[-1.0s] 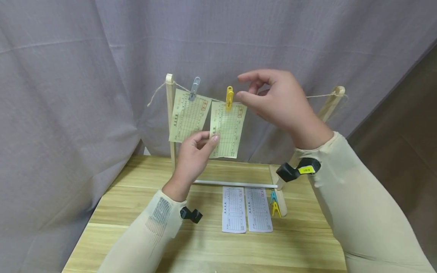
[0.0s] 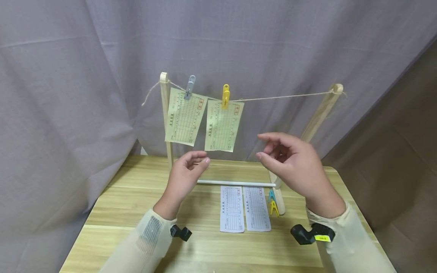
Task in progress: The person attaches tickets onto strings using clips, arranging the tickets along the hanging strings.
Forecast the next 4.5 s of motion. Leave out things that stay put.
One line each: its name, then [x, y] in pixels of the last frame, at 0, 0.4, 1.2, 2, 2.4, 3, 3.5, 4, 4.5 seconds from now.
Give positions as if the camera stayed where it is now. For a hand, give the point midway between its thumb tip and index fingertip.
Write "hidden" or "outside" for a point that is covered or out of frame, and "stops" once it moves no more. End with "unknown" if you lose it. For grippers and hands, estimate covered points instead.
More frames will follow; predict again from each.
white ticket: [232, 209] [232, 209] [232, 209] [232, 208] [230, 212] [229, 212] [227, 218] [230, 209] [231, 207]
yellow clip: [274, 207] [274, 207] [274, 207] [274, 206] [275, 206] [273, 208] [276, 214] [277, 216] [277, 210]
left hand: [216, 157] [219, 170] [228, 192] [231, 205] [229, 213] [224, 209] [226, 215] [227, 212] [226, 211]
right hand: [264, 148] [266, 166] [279, 197] [281, 210] [282, 211] [283, 215] [287, 221] [288, 221] [288, 213]

